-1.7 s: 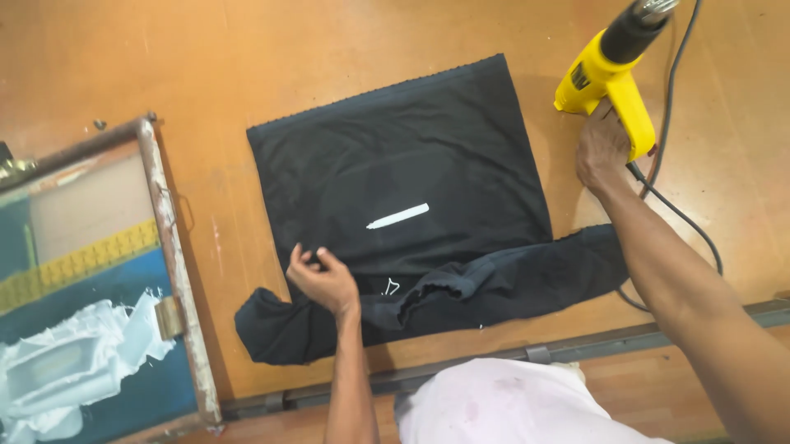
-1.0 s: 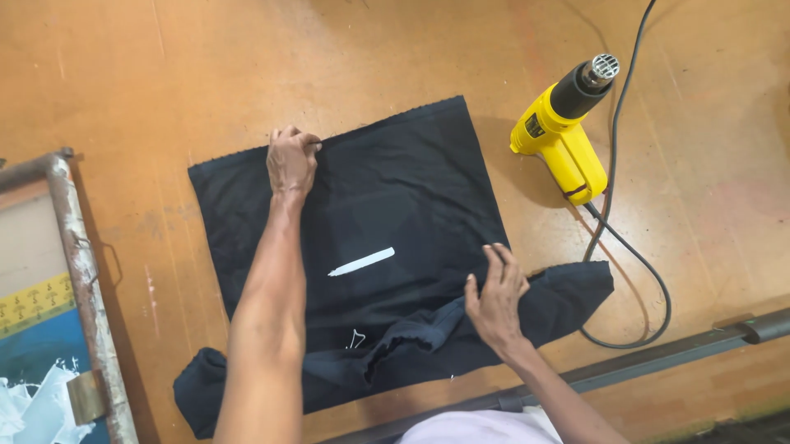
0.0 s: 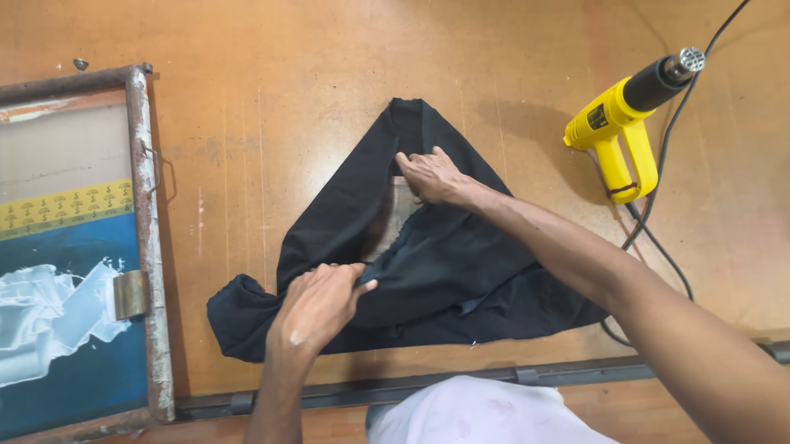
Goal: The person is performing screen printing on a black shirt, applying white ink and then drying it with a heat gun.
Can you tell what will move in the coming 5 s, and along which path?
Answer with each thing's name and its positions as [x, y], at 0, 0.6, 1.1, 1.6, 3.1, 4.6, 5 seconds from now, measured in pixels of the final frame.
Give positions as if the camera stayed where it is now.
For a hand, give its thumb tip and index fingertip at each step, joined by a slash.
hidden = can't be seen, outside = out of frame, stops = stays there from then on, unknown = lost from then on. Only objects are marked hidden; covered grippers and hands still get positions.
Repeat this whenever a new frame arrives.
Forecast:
black shirt with white print: [413, 257] [405, 243] [406, 236] [404, 236] [437, 217] [421, 259] [412, 256]
yellow heat gun: [621, 121] [621, 121] [621, 121] [621, 121] [621, 121] [615, 128] [648, 283]
small wooden board: [395, 212] [383, 168] [342, 51] [342, 51] [342, 51] hidden hidden
left hand: [373, 279]/[362, 276] [377, 254]/[363, 255] [385, 228]/[377, 226] [287, 203]/[278, 178] [375, 219]/[371, 216] [349, 285]/[367, 279] [346, 275]/[366, 265]
right hand: [416, 197]/[407, 168] [411, 161]/[418, 135] [386, 112]/[384, 111] [512, 124]/[509, 106] [454, 348]/[435, 286] [603, 170]/[611, 143] [688, 326]/[627, 305]

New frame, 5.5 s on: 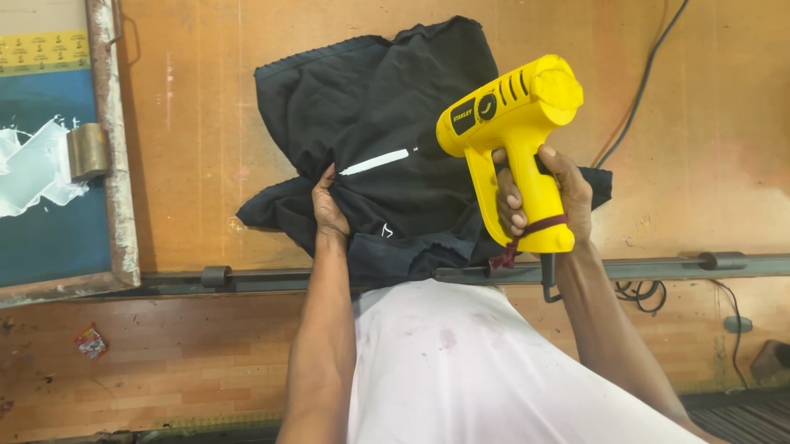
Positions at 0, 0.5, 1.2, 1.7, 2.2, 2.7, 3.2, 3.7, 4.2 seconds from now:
yellow heat gun: [516, 133] [498, 134] [484, 129] [489, 121] [489, 116] [484, 115] [484, 122] [489, 128] [492, 138]
right hand: [549, 149]/[498, 160] [533, 148]/[486, 160] [523, 139]/[479, 158] [526, 129]/[482, 149] [519, 127]/[476, 147] [520, 125]/[476, 147] [522, 130]/[479, 149] [529, 138]/[486, 157] [529, 148]/[485, 163]

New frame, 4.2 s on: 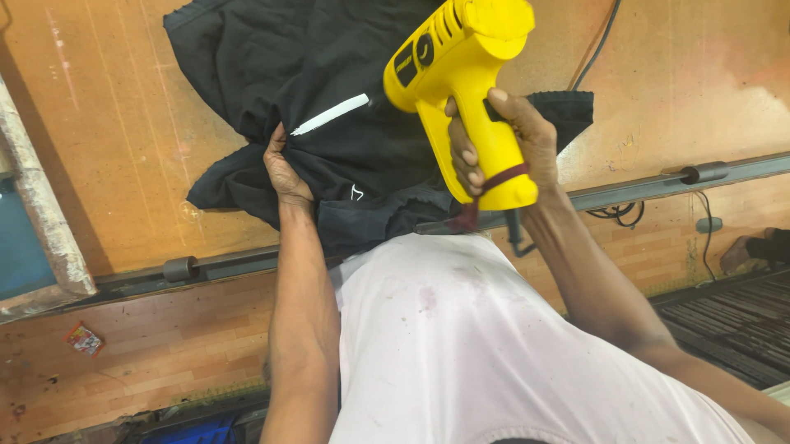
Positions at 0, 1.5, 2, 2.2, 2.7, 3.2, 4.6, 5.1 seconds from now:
black shirt with white print: [346, 115] [344, 113] [341, 115] [342, 113] [344, 112] [321, 106] hidden hidden
yellow heat gun: [459, 79] [463, 60] [448, 61] [459, 66] [442, 64] [391, 67] [471, 158] [486, 155]
right hand: [504, 86]/[454, 110] [502, 77]/[450, 106] [495, 73]/[442, 104] [508, 76]/[454, 106] [486, 74]/[438, 98] [443, 74]/[397, 103] [482, 191]/[427, 192] [495, 191]/[445, 191]

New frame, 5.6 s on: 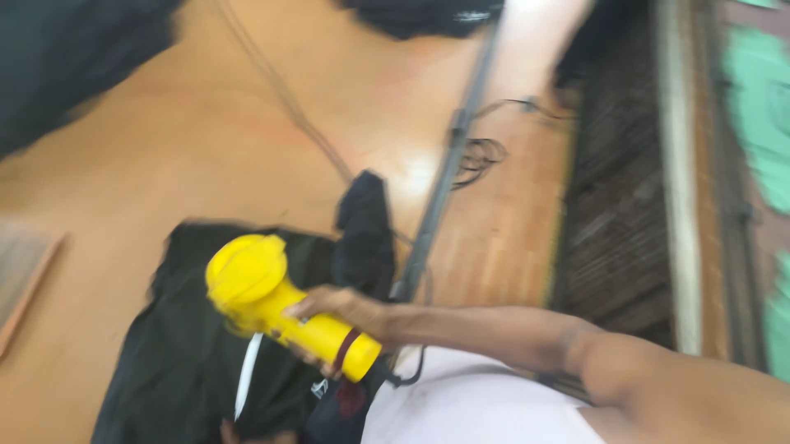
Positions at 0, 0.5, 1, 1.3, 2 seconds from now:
black shirt with white print: [228, 352] [247, 352] [240, 364] stops
yellow heat gun: [272, 306] [235, 304] [211, 332] [215, 331] [195, 368]
left hand: [254, 439]/[264, 416] [218, 416]/[225, 389] stops
right hand: [292, 311]/[279, 337] [266, 285]/[258, 325] [241, 310]/[237, 347] [245, 311]/[241, 350] [224, 360]/[218, 387]

